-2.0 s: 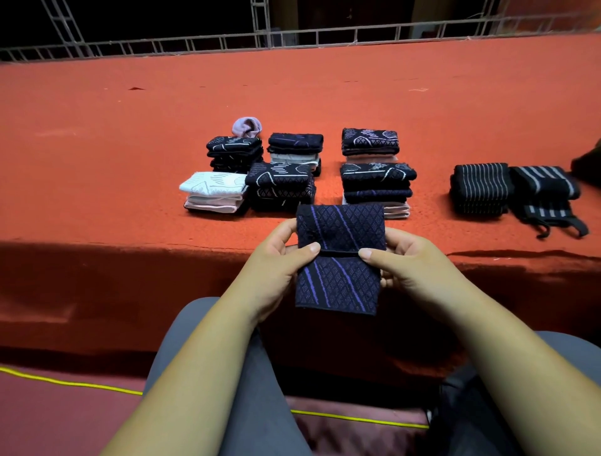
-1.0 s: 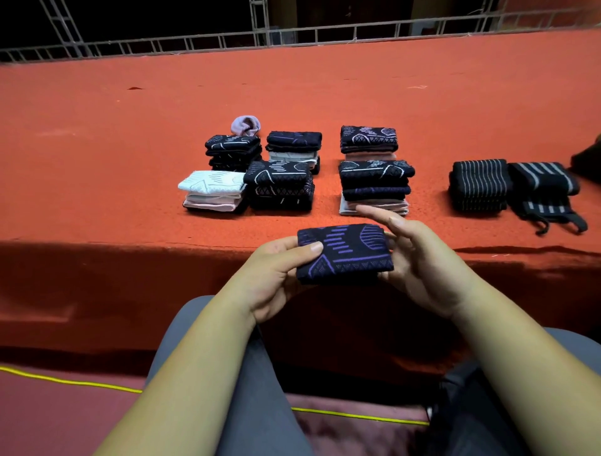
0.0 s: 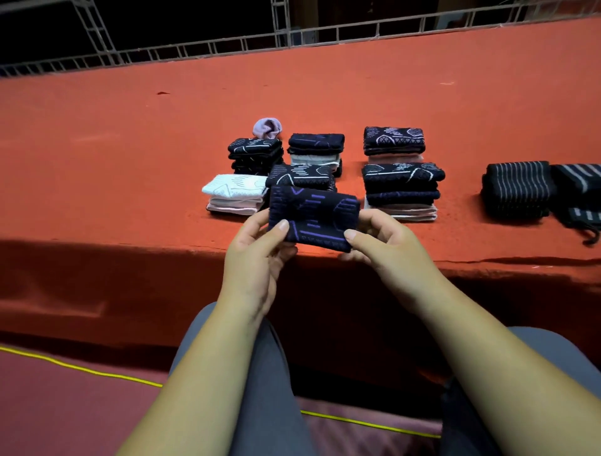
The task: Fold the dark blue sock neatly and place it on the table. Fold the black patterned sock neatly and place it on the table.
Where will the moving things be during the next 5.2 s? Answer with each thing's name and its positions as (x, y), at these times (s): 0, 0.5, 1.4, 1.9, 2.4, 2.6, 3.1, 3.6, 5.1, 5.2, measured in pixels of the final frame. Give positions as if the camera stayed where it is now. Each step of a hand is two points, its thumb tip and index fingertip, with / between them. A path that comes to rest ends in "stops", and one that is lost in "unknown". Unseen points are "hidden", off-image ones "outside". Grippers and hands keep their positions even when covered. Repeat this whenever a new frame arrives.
dark blue sock with purple pattern: (314, 217) (238, 161) (236, 180) stops
black patterned sock with lilac lining: (267, 128) (267, 128) (267, 128) (267, 128) (261, 130) (258, 131) (238, 113) (350, 178) (367, 216) (375, 212)
left hand: (287, 228)/(286, 212) (209, 167)/(215, 162) (212, 167)/(218, 172) (211, 175)/(219, 174) (218, 175)/(224, 176) (218, 176)/(224, 177) (183, 144)/(190, 137) (312, 160)/(324, 142) (293, 199)/(294, 196) (301, 198)/(305, 195)
right hand: (350, 236)/(343, 221) (333, 224)/(324, 222) (269, 156)/(257, 156) (259, 126)/(258, 132) (260, 136)/(263, 141) (256, 139)/(258, 140) (254, 101)/(232, 107) (355, 154)/(360, 164) (463, 210)/(448, 227) (469, 205)/(451, 217)

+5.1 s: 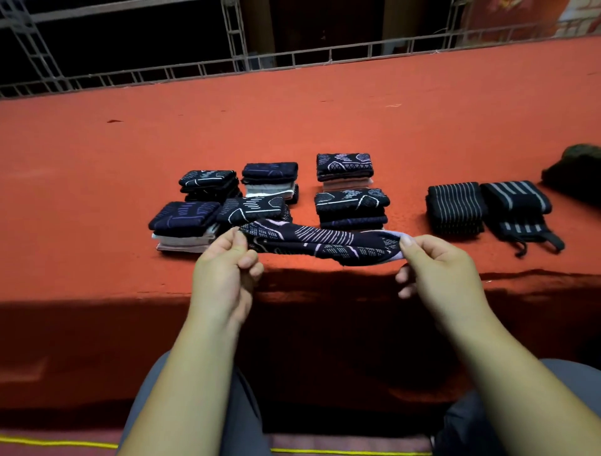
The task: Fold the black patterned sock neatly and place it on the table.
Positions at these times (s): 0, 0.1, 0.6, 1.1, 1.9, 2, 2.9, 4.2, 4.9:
black patterned sock with lilac lining: (322, 244) (329, 239) (337, 291) (339, 320) (318, 347) (301, 338) (338, 315) (342, 289) (354, 267)
left hand: (242, 236)/(243, 233) (251, 234)/(254, 231) (320, 280)/(317, 267) (323, 271)/(324, 271) (302, 267)/(300, 291) (302, 264)/(300, 283) (330, 286)/(335, 266) (317, 271)/(317, 259) (332, 290)/(331, 267)
right hand: (406, 236)/(394, 253) (410, 231)/(395, 243) (382, 263)/(382, 260) (368, 275)/(366, 263) (354, 308)/(358, 314) (344, 322)/(353, 324) (356, 272)/(350, 252) (370, 249)/(355, 258) (375, 257)/(372, 227)

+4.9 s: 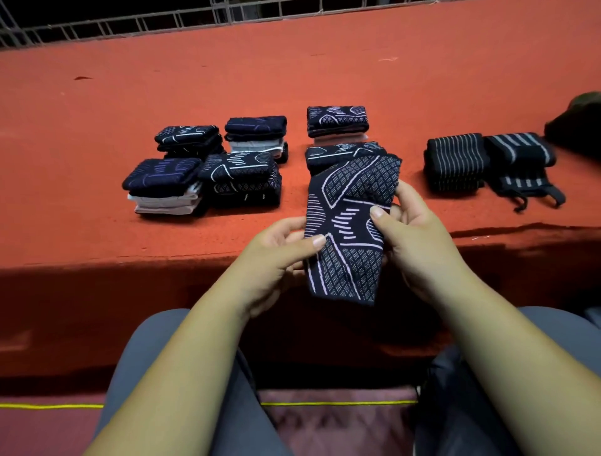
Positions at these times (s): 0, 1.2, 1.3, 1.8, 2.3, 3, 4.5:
black patterned sock with lilac lining: (348, 226) (332, 246) (332, 248) (334, 244) (334, 267) (326, 245) (314, 219)
left hand: (325, 247)/(324, 225) (303, 223)/(309, 216) (303, 225)/(309, 218) (298, 233)/(309, 214) (283, 230)/(301, 221) (295, 220)/(298, 204) (295, 225)/(270, 214)
right hand: (371, 213)/(368, 181) (360, 223)/(347, 203) (363, 222)/(352, 204) (366, 223)/(354, 201) (368, 213)/(350, 213) (344, 238)/(336, 234) (342, 230)/(356, 189)

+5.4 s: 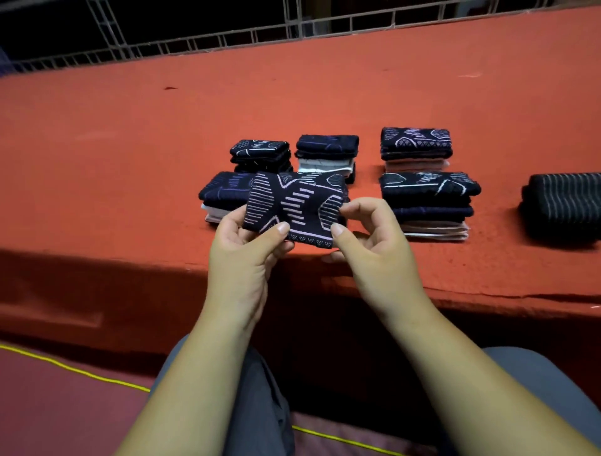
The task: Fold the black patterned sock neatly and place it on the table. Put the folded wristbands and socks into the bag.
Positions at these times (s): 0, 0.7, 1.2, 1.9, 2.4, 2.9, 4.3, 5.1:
black patterned sock with lilac lining: (296, 207) (223, 176) (233, 184) (262, 184) hidden hidden hidden hidden
left hand: (284, 228)/(268, 207) (214, 185)/(214, 181) (214, 191)/(191, 197) (480, 271)/(484, 259) outside outside outside outside
right hand: (338, 229)/(343, 213) (317, 240)/(309, 233) (323, 246)/(314, 242) (586, 253)/(577, 243) outside outside outside outside

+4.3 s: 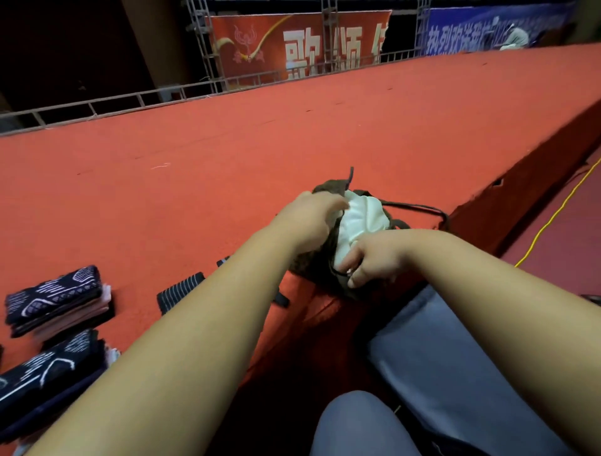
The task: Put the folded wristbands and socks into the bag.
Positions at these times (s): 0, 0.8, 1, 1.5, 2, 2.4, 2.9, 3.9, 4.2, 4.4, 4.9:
olive leopard-print bag: (346, 235) (353, 248) (352, 251) (347, 201) (319, 150) (315, 156) (310, 207) (310, 222) (311, 231) (315, 234) (308, 230)
left hand: (323, 219)/(343, 211) (333, 233)/(339, 196) (336, 232)/(328, 219) (321, 135)/(310, 137) (241, 88)/(230, 95) (219, 96)/(207, 105) (260, 162)/(247, 171) (279, 227)/(279, 199) (281, 231)/(280, 227) (284, 232)/(289, 224) (259, 216)/(263, 211)
right hand: (353, 286)/(340, 280) (408, 275)/(412, 274) (395, 258)/(402, 256) (390, 177)/(399, 172) (386, 75)/(378, 84) (388, 90)/(386, 76) (346, 153)/(362, 133) (336, 228)/(329, 199) (317, 229)/(311, 204) (310, 235)/(306, 217) (310, 234)/(313, 239)

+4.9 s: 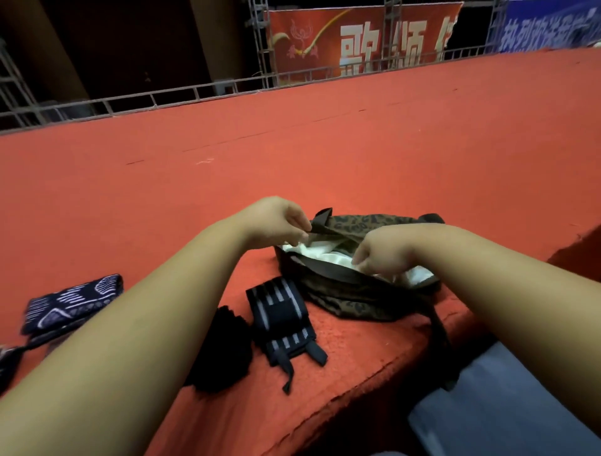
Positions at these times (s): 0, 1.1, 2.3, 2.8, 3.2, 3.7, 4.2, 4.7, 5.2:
olive leopard-print bag: (362, 266) (353, 280) (353, 280) (353, 280) (353, 280) (371, 268) (362, 256) stops
stack of folded socks with black and white top: hidden (142, 367) (156, 306) (293, 208) (351, 197) (325, 245) (327, 246) (324, 243) (323, 235)
left hand: (302, 239)/(307, 233) (47, 424)/(48, 382) outside/(29, 344) (232, 222)/(234, 224) (298, 185)/(294, 198) (283, 247)/(289, 240) (289, 230)/(295, 197) (288, 231)/(282, 195) (290, 239)/(283, 207)
right hand: (362, 268)/(364, 274) (39, 406)/(110, 420) outside/(100, 310) (235, 209)/(244, 220) (339, 185)/(342, 193) (318, 232)/(323, 246) (325, 241)/(336, 254) (320, 234)/(344, 246) (315, 247)/(345, 241)

